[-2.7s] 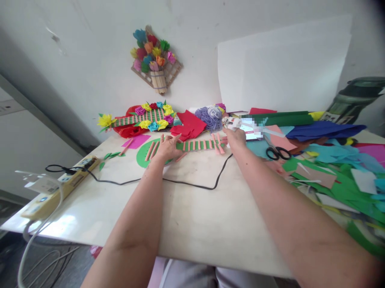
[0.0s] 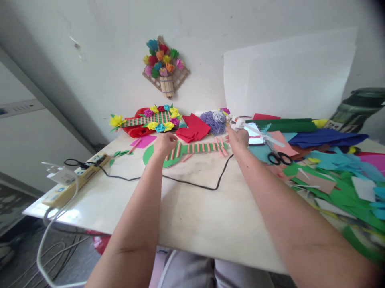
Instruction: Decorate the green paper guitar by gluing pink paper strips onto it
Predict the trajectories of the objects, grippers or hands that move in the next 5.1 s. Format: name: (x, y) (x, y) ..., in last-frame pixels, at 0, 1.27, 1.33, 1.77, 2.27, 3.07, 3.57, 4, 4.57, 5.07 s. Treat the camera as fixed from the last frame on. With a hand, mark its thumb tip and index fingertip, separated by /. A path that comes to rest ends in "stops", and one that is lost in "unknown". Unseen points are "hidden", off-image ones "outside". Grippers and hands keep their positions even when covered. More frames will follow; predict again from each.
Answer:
white hot glue gun: (236, 123) (234, 125) (234, 126) (233, 129) (223, 120) (203, 129) (201, 130) (201, 131) (206, 127) (205, 128)
pink paper strip: (186, 158) (180, 147) (180, 147) (181, 148) (180, 147) (189, 149) (191, 152) (191, 153) (186, 147) (180, 145)
left hand: (176, 143)/(177, 141) (183, 147)/(182, 148) (183, 147)/(182, 147) (182, 148)/(183, 144) (181, 146)/(182, 142) (188, 151)/(190, 140) (190, 151)/(192, 152) (191, 152)/(192, 152) (183, 148)/(185, 145) (177, 146)/(179, 144)
right hand: (228, 129)/(228, 130) (227, 131)/(229, 133) (226, 132)/(228, 134) (225, 135)/(228, 137) (215, 126)/(215, 129) (191, 139)/(196, 139) (191, 143)/(195, 140) (191, 143)/(194, 142) (196, 138)/(200, 140) (200, 139)/(204, 142)

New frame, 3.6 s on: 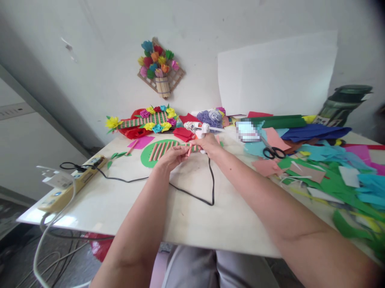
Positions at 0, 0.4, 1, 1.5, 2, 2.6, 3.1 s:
pink paper strip: (189, 150) (190, 151) (185, 145) (178, 143) stops
left hand: (189, 149)/(190, 150) (190, 150)/(191, 150) (182, 146)/(184, 143) (176, 145)/(177, 142) stops
right hand: (189, 141)/(193, 139) (190, 141)/(193, 140) (194, 136)/(198, 137) (198, 136)/(202, 140) (195, 142)/(203, 144) stops

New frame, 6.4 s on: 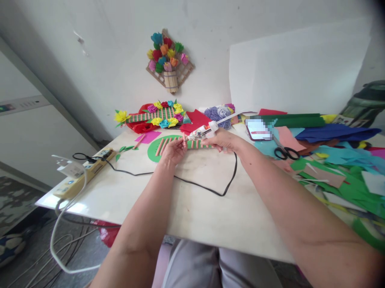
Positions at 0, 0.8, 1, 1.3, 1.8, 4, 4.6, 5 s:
white hot glue gun: (204, 130) (203, 131) (203, 131) (203, 132) (204, 129) (239, 120) stops
left hand: (181, 141)/(182, 137) (180, 140)/(181, 136) (180, 140)/(181, 137) (180, 140)/(181, 136) (181, 140)/(182, 137) (186, 144)/(186, 145) unknown
right hand: (202, 143)/(205, 143) (202, 145)/(206, 144) (202, 145)/(206, 145) (202, 144)/(206, 144) (201, 143)/(208, 143) (226, 123)/(230, 126) stops

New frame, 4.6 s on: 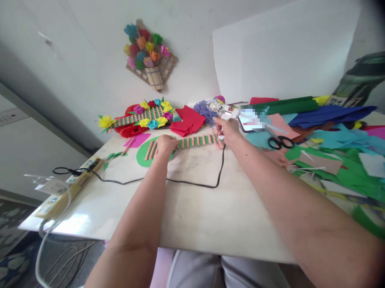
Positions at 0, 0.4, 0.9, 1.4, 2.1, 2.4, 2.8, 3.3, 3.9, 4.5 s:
white hot glue gun: (229, 114) (228, 114) (228, 114) (228, 113) (226, 115) (227, 115) (224, 116) (221, 118) stops
right hand: (214, 118)/(218, 122) (214, 119)/(218, 123) (214, 119)/(217, 123) (213, 119)/(217, 123) (211, 120)/(216, 123) (212, 120)/(215, 123) (210, 122)/(214, 124) (207, 124)/(212, 127) stops

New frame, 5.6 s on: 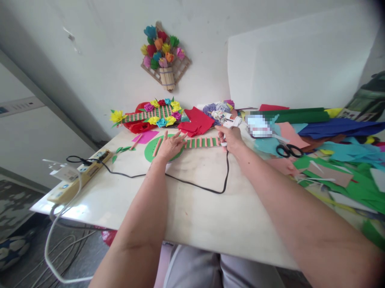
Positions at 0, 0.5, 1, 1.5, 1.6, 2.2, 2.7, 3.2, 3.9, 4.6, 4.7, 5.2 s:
white hot glue gun: (232, 122) (231, 120) (231, 121) (231, 121) (231, 121) (231, 122) (231, 121) (231, 121) (214, 124) (209, 132) stops
left hand: (183, 142)/(189, 138) (182, 141)/(187, 135) (181, 142)/(186, 135) (183, 140)/(185, 131) (184, 141)/(187, 134) (185, 145)/(187, 139) (183, 142)/(183, 132) unknown
right hand: (216, 127)/(221, 130) (216, 127)/(221, 130) (216, 127)/(221, 130) (216, 127)/(221, 131) (216, 127)/(221, 131) (216, 127)/(220, 131) (216, 126)/(221, 130) (216, 126)/(220, 130) (205, 132)/(209, 136) (201, 139)/(205, 143) stops

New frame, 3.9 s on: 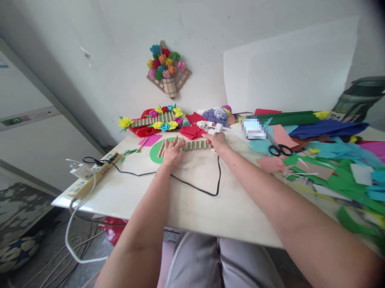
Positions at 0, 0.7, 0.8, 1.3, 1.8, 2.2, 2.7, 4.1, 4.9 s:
white hot glue gun: (211, 127) (207, 134) (207, 135) (207, 136) (208, 135) (207, 136) (207, 136) (210, 133) (203, 131)
left hand: (181, 150)/(185, 140) (181, 151)/(185, 142) (181, 152)/(185, 142) (183, 152)/(186, 141) (184, 152)/(186, 139) (186, 151)/(186, 138) (187, 149)/(188, 137) (170, 135)/(177, 139) (187, 144)/(187, 144)
right hand: (203, 134)/(207, 137) (200, 141)/(203, 144) (200, 142)/(203, 144) (200, 142)/(203, 145) (201, 142)/(203, 145) (200, 142)/(203, 144) (200, 142)/(203, 145) (203, 140)/(205, 141) (195, 138)/(196, 142)

